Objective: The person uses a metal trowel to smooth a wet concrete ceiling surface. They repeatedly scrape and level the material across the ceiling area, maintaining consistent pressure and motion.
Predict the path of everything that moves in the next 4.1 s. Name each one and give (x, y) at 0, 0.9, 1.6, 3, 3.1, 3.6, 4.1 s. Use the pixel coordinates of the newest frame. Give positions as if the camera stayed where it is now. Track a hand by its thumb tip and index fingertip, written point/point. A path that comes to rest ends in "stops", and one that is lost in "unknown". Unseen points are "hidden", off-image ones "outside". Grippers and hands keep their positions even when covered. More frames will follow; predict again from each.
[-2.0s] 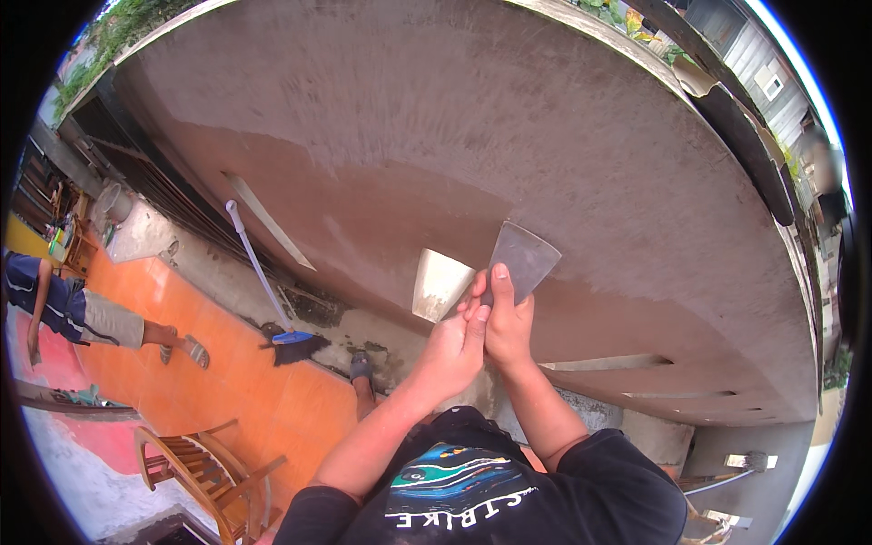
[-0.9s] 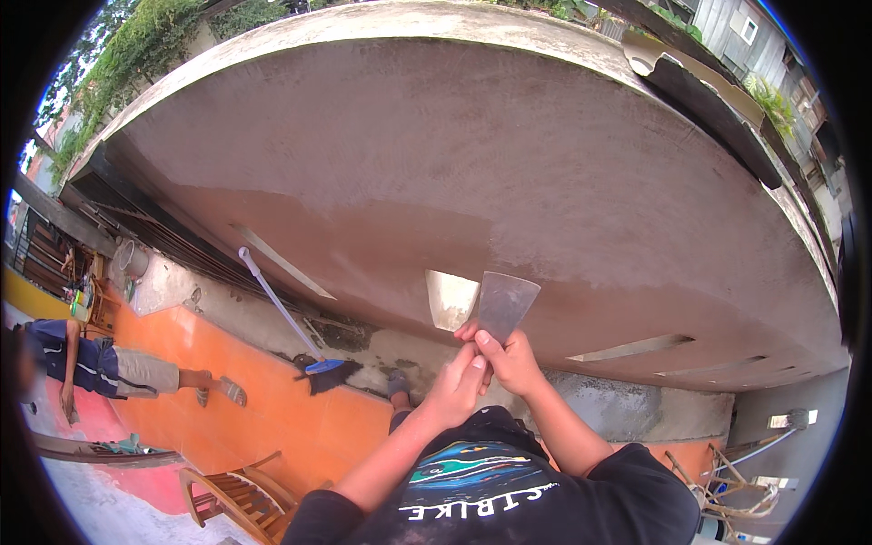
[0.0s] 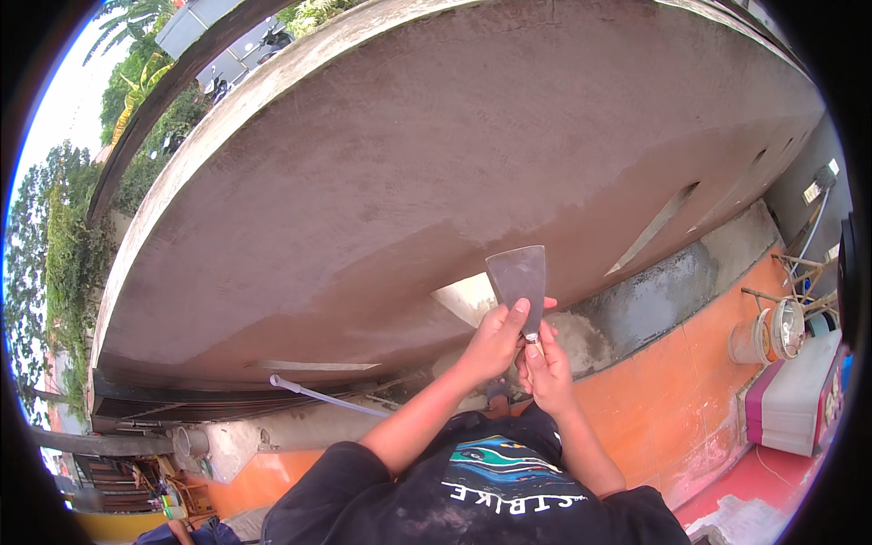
metal scraper trowel with wooden handle: (520, 290) (498, 264) (499, 261) (511, 272) stops
left hand: (525, 296)/(550, 308) (503, 274)/(538, 281) (502, 275)/(543, 284) (511, 280)/(543, 289) (510, 277)/(544, 287) (511, 274)/(545, 290) (511, 277)/(543, 295)
right hand: (531, 346)/(518, 344) (512, 316)/(513, 323) (511, 322)/(510, 324) (527, 323)/(535, 322) stops

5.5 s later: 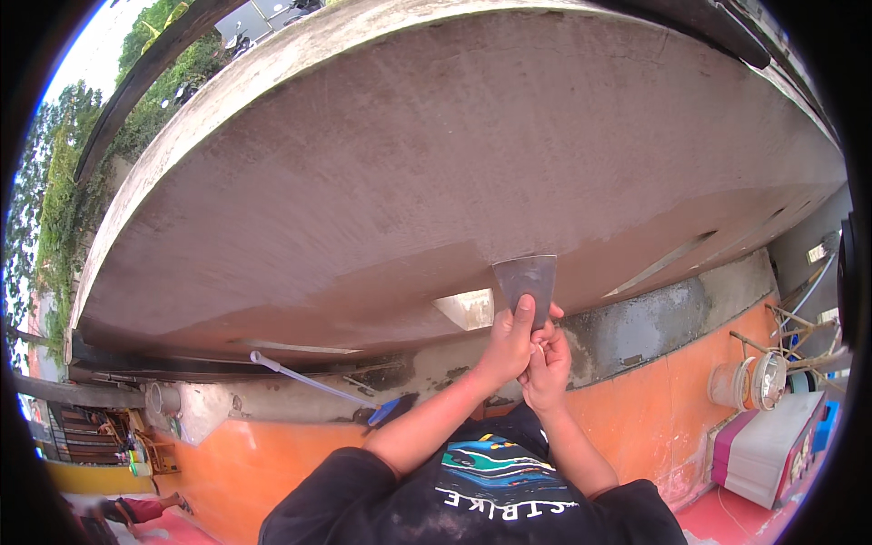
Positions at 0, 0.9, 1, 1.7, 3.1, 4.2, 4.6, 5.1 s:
metal scraper trowel with wooden handle: (529, 292) (537, 325) (538, 322) (527, 294) (526, 281) (520, 282) (556, 295) (530, 304)
left hand: (524, 290)/(554, 312) (533, 348)/(549, 346) (531, 347)/(547, 346) (520, 330)/(535, 331) (514, 311)/(527, 302) (510, 309)/(523, 296) (549, 330)/(567, 327) (535, 329)/(555, 320)
right hand: (530, 339)/(537, 337) (551, 334)/(515, 333) (546, 328)/(510, 334) (522, 309)/(500, 337) (508, 289)/(504, 319) (501, 287)/(501, 313) (553, 318)/(520, 328) (550, 371)/(535, 372)

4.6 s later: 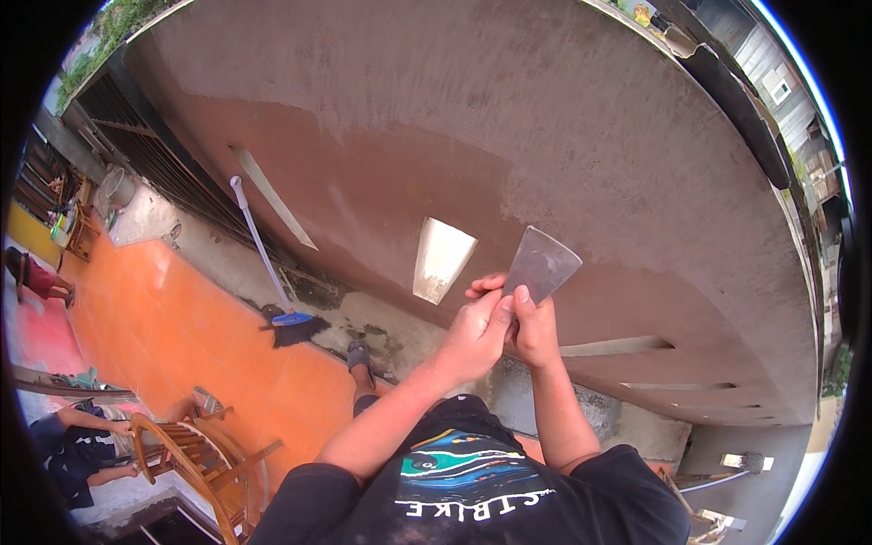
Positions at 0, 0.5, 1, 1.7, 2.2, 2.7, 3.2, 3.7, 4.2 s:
metal scraper trowel with wooden handle: (535, 272) (503, 277) (496, 238) (496, 268) (510, 273) (509, 265) (503, 270) (510, 266) (500, 253)
left hand: (512, 298)/(523, 311) (498, 294)/(513, 305) (493, 246)/(515, 273) (496, 276)/(507, 301) (508, 282)/(516, 311) (503, 274)/(513, 307) (501, 279)/(509, 312) (507, 270)/(512, 307) (496, 257)/(502, 299)
right hand: (526, 282)/(488, 281) (482, 345)/(466, 340) (466, 302)/(470, 303) (465, 317)/(459, 318) (476, 326)/(467, 327) (477, 316)/(476, 318) (470, 322)/(462, 324) (473, 314)/(469, 316) (456, 303)/(455, 310)

